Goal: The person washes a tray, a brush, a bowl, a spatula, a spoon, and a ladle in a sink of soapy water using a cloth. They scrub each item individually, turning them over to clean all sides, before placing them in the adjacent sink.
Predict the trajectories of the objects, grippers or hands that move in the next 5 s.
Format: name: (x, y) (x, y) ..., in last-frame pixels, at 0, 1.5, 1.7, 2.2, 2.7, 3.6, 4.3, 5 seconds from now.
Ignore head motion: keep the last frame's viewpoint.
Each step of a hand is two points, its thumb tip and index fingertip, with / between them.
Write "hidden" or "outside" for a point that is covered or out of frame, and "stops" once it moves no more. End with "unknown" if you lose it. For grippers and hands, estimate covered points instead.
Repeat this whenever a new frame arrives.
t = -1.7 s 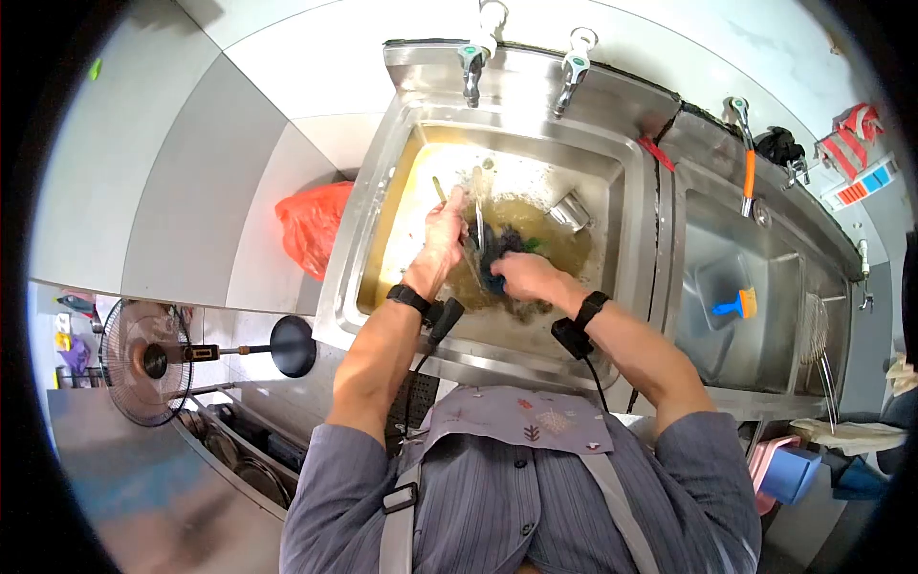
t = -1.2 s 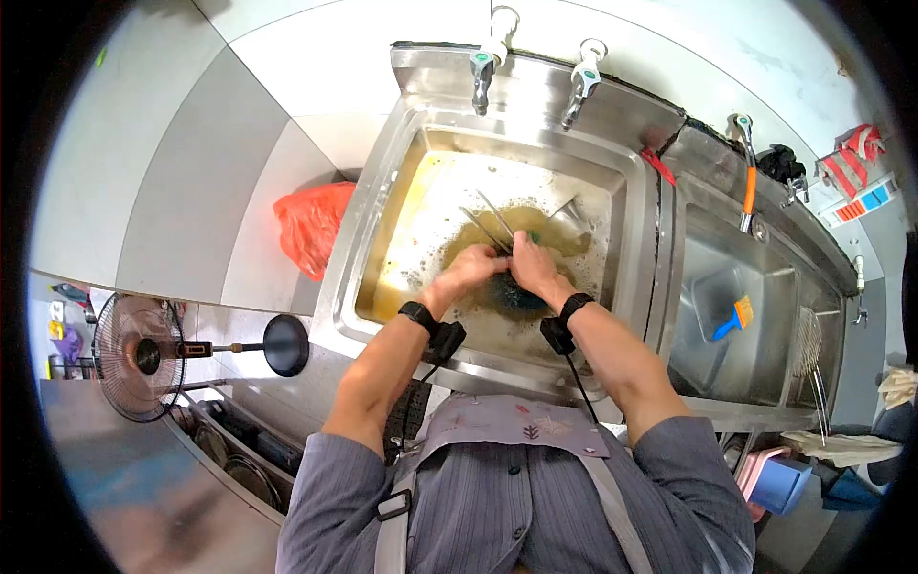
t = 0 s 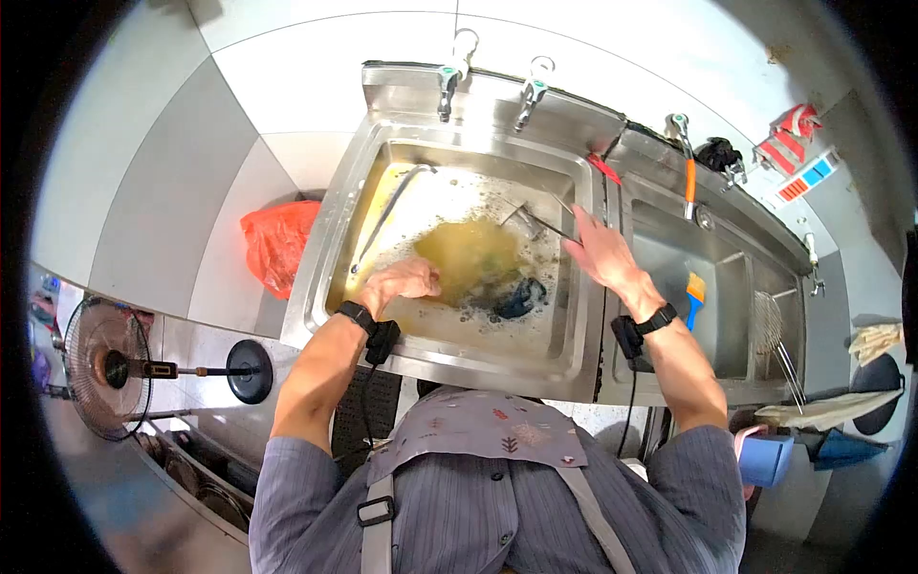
dark blue cloth: (516, 298) (482, 295) (477, 298) (473, 301) (514, 283) (497, 240) (492, 251) (499, 249)
small steel cup-shaped bowl: (525, 224) (525, 224) (525, 224) (519, 212) (507, 225) (482, 236) (463, 239) (476, 231)
left hand: (438, 289)/(435, 276) (447, 266)/(439, 250) (443, 262)/(430, 254) (510, 223)/(506, 209) (498, 221)/(499, 223) (487, 241)/(497, 234) (454, 229)/(458, 224) (480, 239)/(490, 235)
right hand: (571, 241)/(576, 210) (496, 303)/(496, 283) (492, 305)/(495, 296) (505, 295)/(496, 285) (532, 260)/(540, 251) (503, 210)/(505, 211) (506, 230)/(491, 233) (503, 238)/(511, 247)

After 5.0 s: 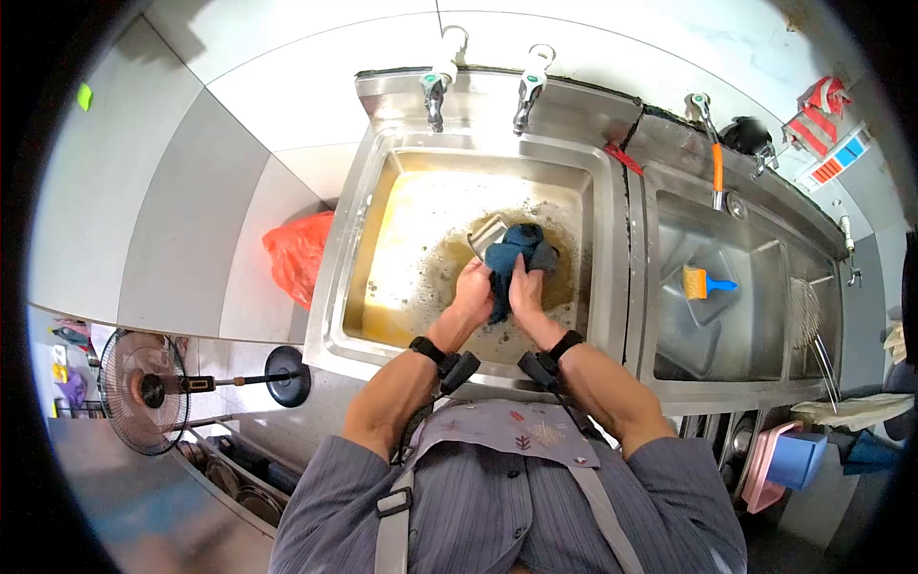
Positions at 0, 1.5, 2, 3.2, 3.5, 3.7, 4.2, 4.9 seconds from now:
dark blue cloth: (514, 258) (458, 304) (465, 307) (481, 262) (482, 267) (480, 250) stops
small steel cup-shaped bowl: (489, 240) (460, 272) (451, 281) (467, 244) stops
left hand: (493, 250)/(503, 244) (453, 247)/(439, 257) (455, 272)/(434, 263) (457, 256)/(440, 247) (463, 264)/(447, 243) (456, 256)/(435, 235) (467, 253)/(454, 235) (460, 254)/(450, 222)
right hand: (518, 246)/(529, 251) (464, 313)/(472, 305) (466, 279)/(464, 271) (467, 265)/(506, 223) (490, 256)/(500, 216) (486, 249)/(486, 205) (493, 256)/(494, 208) (487, 252)/(489, 208)

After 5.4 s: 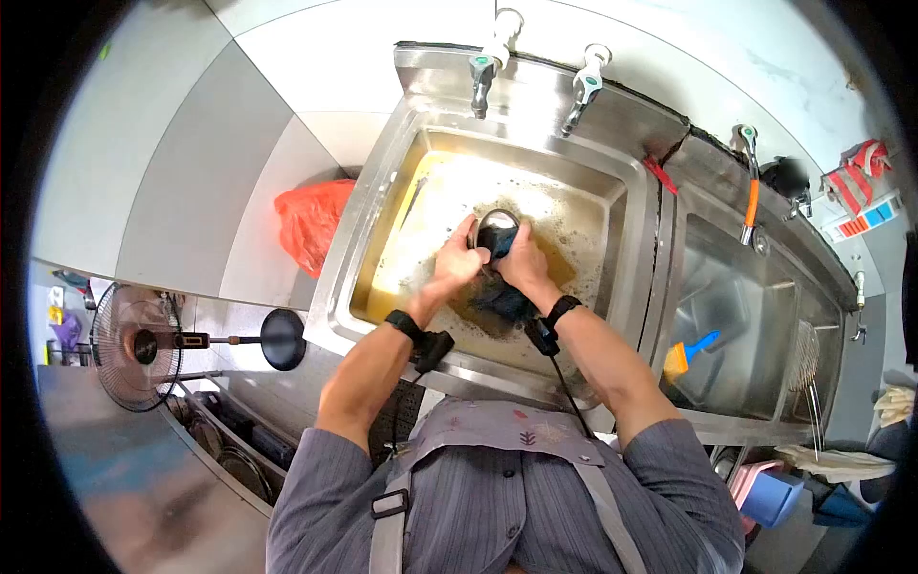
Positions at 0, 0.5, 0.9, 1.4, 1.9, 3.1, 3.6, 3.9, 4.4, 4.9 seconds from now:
dark blue cloth: (499, 276) (504, 285) (507, 270) (507, 264) (506, 266) (494, 245) (501, 265) (498, 286) (522, 321) (535, 316)
small steel cup-shaped bowl: (496, 234) (497, 236) (496, 230) (497, 238) (500, 233) (491, 256) (489, 242) (482, 239) (464, 211) (537, 225)
left hand: (484, 251)/(469, 210) (491, 255)/(467, 214) (490, 246)/(466, 202) (489, 250)/(479, 216) (492, 245)/(479, 205) (484, 250)/(484, 235) (467, 236)/(454, 217) (455, 232)/(445, 215) (438, 211)/(432, 191) (482, 264)/(475, 245)
right hand: (498, 256)/(525, 220) (487, 257)/(519, 241) (499, 252)/(528, 229) (501, 258)/(524, 229) (496, 250)/(526, 222) (484, 248)/(510, 224) (499, 255)/(522, 247) (492, 265)/(512, 270) (507, 309)/(523, 288) (562, 231)/(568, 224)

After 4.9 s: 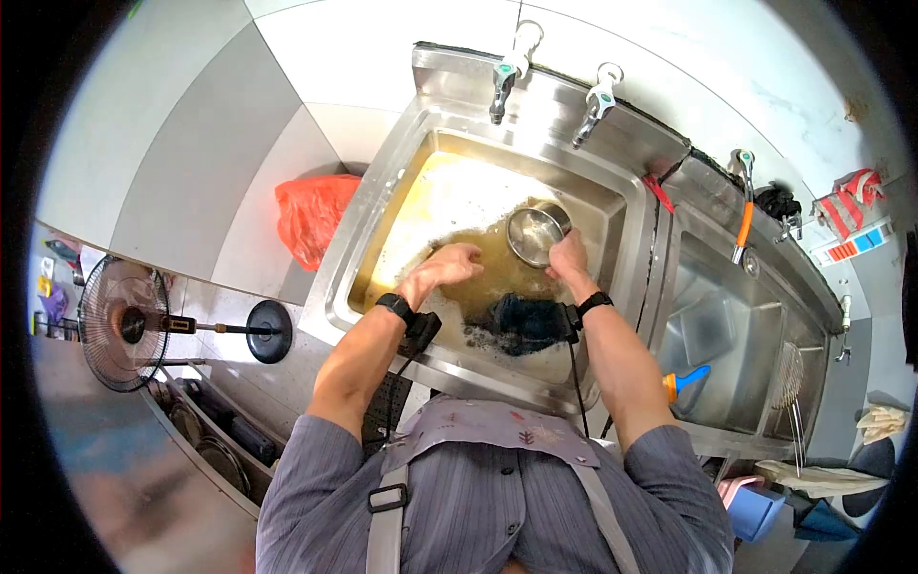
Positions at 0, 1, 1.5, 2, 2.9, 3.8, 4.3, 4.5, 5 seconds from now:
dark blue cloth: (522, 323) (522, 323) (522, 323) (522, 323) (522, 323) (515, 319) (525, 303) (519, 305) (532, 308)
small steel cup-shaped bowl: (538, 232) (505, 258) outside (493, 476) (763, 313) (756, 387) stops
rectangular metal tray: hidden hidden hidden hidden hidden hidden (475, 284) (465, 273) (474, 255)
left hand: (483, 266)/(476, 247) (482, 251)/(475, 230) (473, 214)/(479, 192) (480, 234)/(480, 225) (483, 289)/(485, 272) (463, 273)/(456, 267) (455, 249)/(448, 249) (447, 226)/(444, 220) (476, 276)/(475, 272)
right hand: (562, 239)/(567, 234) (551, 227)/(558, 197) (552, 224)/(566, 178) (541, 243)/(540, 207) (736, 298)/(752, 292) (510, 323)/(513, 276) (525, 286)/(532, 268) (525, 291)/(531, 261) (524, 298)/(525, 271)

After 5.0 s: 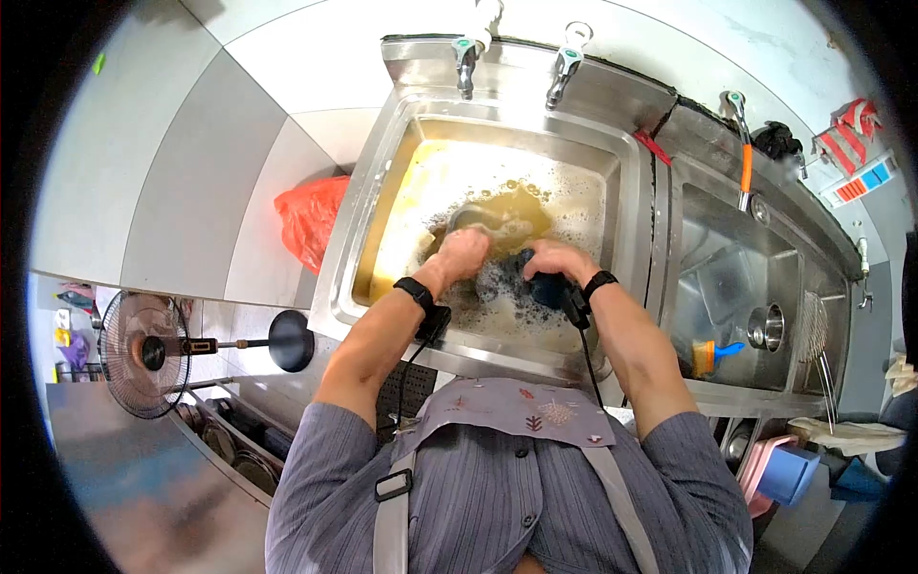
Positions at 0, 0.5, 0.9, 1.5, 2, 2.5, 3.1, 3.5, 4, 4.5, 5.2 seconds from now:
dark blue cloth: (536, 280) (524, 279) (518, 279) (502, 280) (521, 251) (556, 231) (523, 232) (537, 214) (514, 223) (518, 245) (518, 228)
long-handled steel ladle: hidden hidden (483, 257) (502, 230) (493, 230) (500, 243) (498, 251) (484, 253) (457, 191) (469, 195) (500, 237)
left hand: (476, 255)/(475, 251) (477, 296)/(473, 287) (465, 259)/(462, 250) (515, 211)/(511, 215) (499, 228)/(503, 230) (494, 247)/(490, 243) (511, 234)/(510, 244) (493, 241)/(495, 249) (465, 190)/(470, 189) (481, 198)/(484, 196) (493, 243)/(488, 254)
right hand: (526, 270)/(526, 243) (526, 262)/(525, 241) (523, 272)/(516, 248) (511, 272)/(495, 251) (515, 223)/(524, 209) (572, 193)/(580, 201) (509, 210)/(512, 200) (553, 172)/(577, 171) (498, 214)/(500, 206) (504, 231)/(517, 211) (526, 211)/(533, 189)

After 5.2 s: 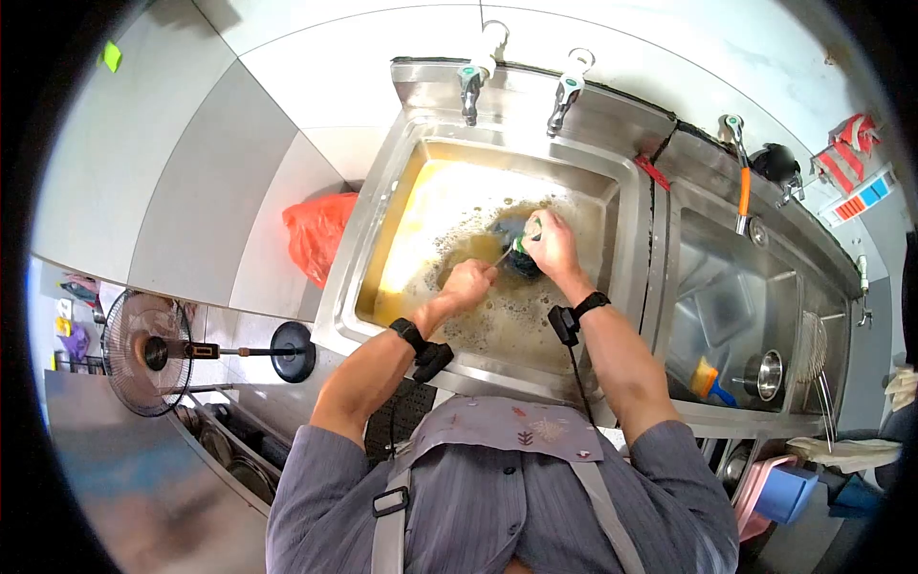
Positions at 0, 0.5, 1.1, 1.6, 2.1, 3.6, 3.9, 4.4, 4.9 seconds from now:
long-handled steel ladle: (501, 260) (511, 247) (493, 249) (514, 251) (496, 237) (482, 252) (478, 253) (490, 243) (506, 249)
left hand: (494, 266)/(489, 276) (517, 258)/(508, 264) (487, 253)/(480, 259) (512, 258)/(508, 275) (495, 247)/(497, 267) (472, 265)/(468, 261) (478, 259)/(477, 255) (485, 246)/(477, 258) (504, 258)/(498, 267)
right hand: (526, 235)/(534, 214) (527, 212)/(530, 219) (523, 234)/(533, 220) (527, 218)/(534, 225) (527, 232)/(532, 239) (516, 227)/(508, 218) (515, 239)/(506, 227) (512, 215)/(529, 204) (525, 220)/(519, 224)

